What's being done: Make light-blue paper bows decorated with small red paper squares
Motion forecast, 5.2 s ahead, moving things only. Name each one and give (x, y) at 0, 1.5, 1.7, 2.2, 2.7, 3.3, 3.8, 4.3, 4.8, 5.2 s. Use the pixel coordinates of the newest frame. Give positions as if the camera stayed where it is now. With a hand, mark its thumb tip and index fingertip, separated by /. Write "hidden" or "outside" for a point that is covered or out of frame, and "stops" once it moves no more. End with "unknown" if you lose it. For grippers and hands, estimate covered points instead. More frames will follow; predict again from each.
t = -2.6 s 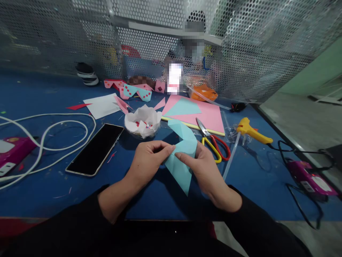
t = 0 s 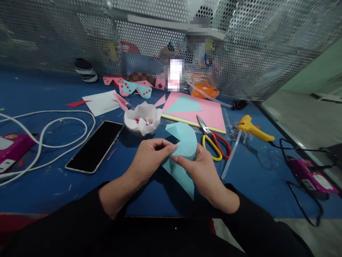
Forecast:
light-blue folded paper bow: (183, 153) (181, 153) (174, 154) (178, 162) (194, 153) (196, 153) (191, 158) (187, 160) stops
yellow hot glue gun: (251, 128) (251, 128) (251, 128) (251, 128) (251, 128) (250, 121) (226, 152) (216, 160) stops
left hand: (180, 145)/(176, 153) (177, 142)/(175, 148) (175, 141)/(174, 145) (176, 150)/(176, 155) (191, 146)/(187, 149) (188, 145)/(180, 157) (187, 144)/(186, 155) (185, 144)/(187, 152) (185, 145)/(189, 148) (184, 145)/(189, 148)
right hand: (172, 156)/(177, 146) (172, 154)/(173, 160) (195, 142)/(201, 164) (190, 141)/(188, 143) (203, 134)/(201, 140) (250, 126)/(251, 124) (213, 158)/(212, 154) (203, 163)/(208, 160) stops

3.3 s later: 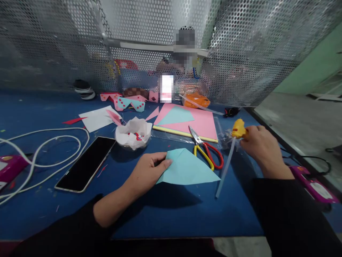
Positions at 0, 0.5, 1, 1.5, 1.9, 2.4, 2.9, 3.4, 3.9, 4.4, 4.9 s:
light-blue folded paper bow: (183, 168) (178, 173) (175, 175) (175, 176) (175, 177) (175, 177) (175, 177) (175, 177) (176, 175) (181, 174) (179, 172)
yellow hot glue gun: (240, 130) (209, 167) (202, 175) (202, 175) (203, 175) (203, 176) (204, 176) (204, 175) (204, 169) (241, 129) (236, 133)
left hand: (175, 160)/(167, 173) (174, 159)/(174, 170) (172, 159)/(176, 167) (172, 160)/(179, 161) (172, 160)/(178, 161) (172, 160)/(178, 162) (172, 160)/(177, 166) (172, 160)/(171, 173) (172, 159)/(170, 172) (174, 160)/(170, 174) (170, 158)/(171, 168)
right hand: (240, 135)/(241, 133) (198, 174)/(197, 169) (190, 178)/(196, 174) (190, 176)/(196, 174) (190, 177)/(197, 175) (189, 176)/(199, 176) (190, 175)/(199, 177) (190, 176)/(199, 175) (192, 172)/(201, 173) (229, 135)/(231, 139) (234, 138)/(239, 139)

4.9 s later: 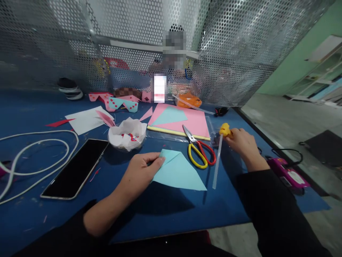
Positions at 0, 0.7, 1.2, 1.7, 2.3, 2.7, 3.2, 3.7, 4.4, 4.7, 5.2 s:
light-blue folded paper bow: (175, 171) (174, 171) (172, 171) (168, 161) (173, 175) (172, 175) (171, 180) (169, 180) (169, 186) (168, 187) (169, 182)
left hand: (167, 158)/(167, 167) (166, 159)/(169, 165) (163, 156)/(162, 168) (157, 151)/(155, 163) (165, 159)/(168, 166) (165, 156)/(164, 169) (171, 162)/(166, 174) (170, 166)/(168, 173) (170, 166)/(167, 173) (168, 164)/(166, 172) (169, 169)/(164, 175)
right hand: (225, 136)/(229, 136) (228, 128)/(230, 124) (196, 138)/(203, 154) unknown

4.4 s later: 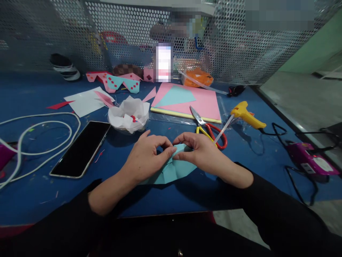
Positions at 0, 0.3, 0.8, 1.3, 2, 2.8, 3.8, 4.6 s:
light-blue folded paper bow: (174, 168) (173, 169) (173, 165) (175, 165) (175, 165) (173, 149) (173, 164) (170, 156)
left hand: (175, 149)/(171, 156) (173, 147)/(170, 155) (174, 152)/(168, 158) (172, 155)/(166, 160) (173, 155)/(166, 161) (168, 143)/(162, 151) (171, 152)/(166, 160) (168, 143)/(169, 129)
right hand: (173, 156)/(173, 148) (172, 157)/(172, 144) (176, 151)/(178, 143) (174, 151)/(176, 141) (176, 147)/(179, 144) (243, 98)/(263, 80) (171, 149)/(173, 143) (261, 100)/(253, 127)

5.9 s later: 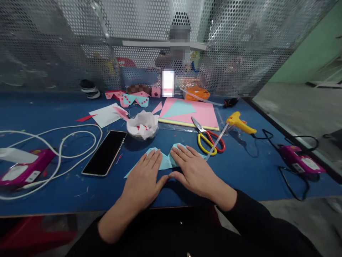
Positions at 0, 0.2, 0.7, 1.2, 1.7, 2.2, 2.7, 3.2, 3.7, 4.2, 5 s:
light-blue folded paper bow: (166, 161) (166, 161) (170, 161) (170, 161) (168, 161) (164, 170) (168, 179) (169, 179) (170, 178) stops
left hand: (171, 175)/(164, 155) (172, 176)/(163, 155) (175, 181)/(172, 159) (172, 186)/(170, 163) (163, 173)/(166, 164) (158, 178)/(161, 174) (162, 186)/(165, 184) (163, 187)/(167, 186) (167, 186)/(170, 185) (166, 181)/(167, 185) (166, 179)/(165, 185)
right hand: (168, 175)/(170, 153) (167, 174)/(171, 152) (172, 173)/(170, 154) (184, 170)/(182, 157) (176, 167)/(172, 168) (174, 179)/(168, 177) (202, 185)/(197, 178) (182, 182)/(178, 185) (180, 184)/(175, 185) (178, 180)/(177, 185) (178, 179)/(179, 185)

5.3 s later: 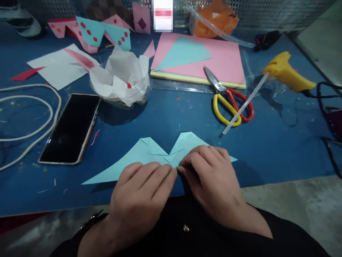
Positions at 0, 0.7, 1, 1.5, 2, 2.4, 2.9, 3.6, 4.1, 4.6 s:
left hand: (169, 174)/(176, 171) (182, 180)/(187, 165) (184, 183)/(188, 164) (185, 183)/(191, 165) (186, 181)/(192, 164) (182, 182)/(191, 165) (184, 183)/(188, 165) (175, 183)/(176, 172) (148, 169)/(151, 176) (148, 167)/(146, 174)
right hand: (182, 163)/(185, 169) (195, 162)/(193, 167) (203, 159)/(203, 165) (215, 157)/(217, 161) (218, 155)/(224, 160) (237, 152)/(239, 154) (192, 202)/(189, 169) (175, 210)/(175, 169) (170, 211)/(166, 172) (168, 212)/(164, 172)

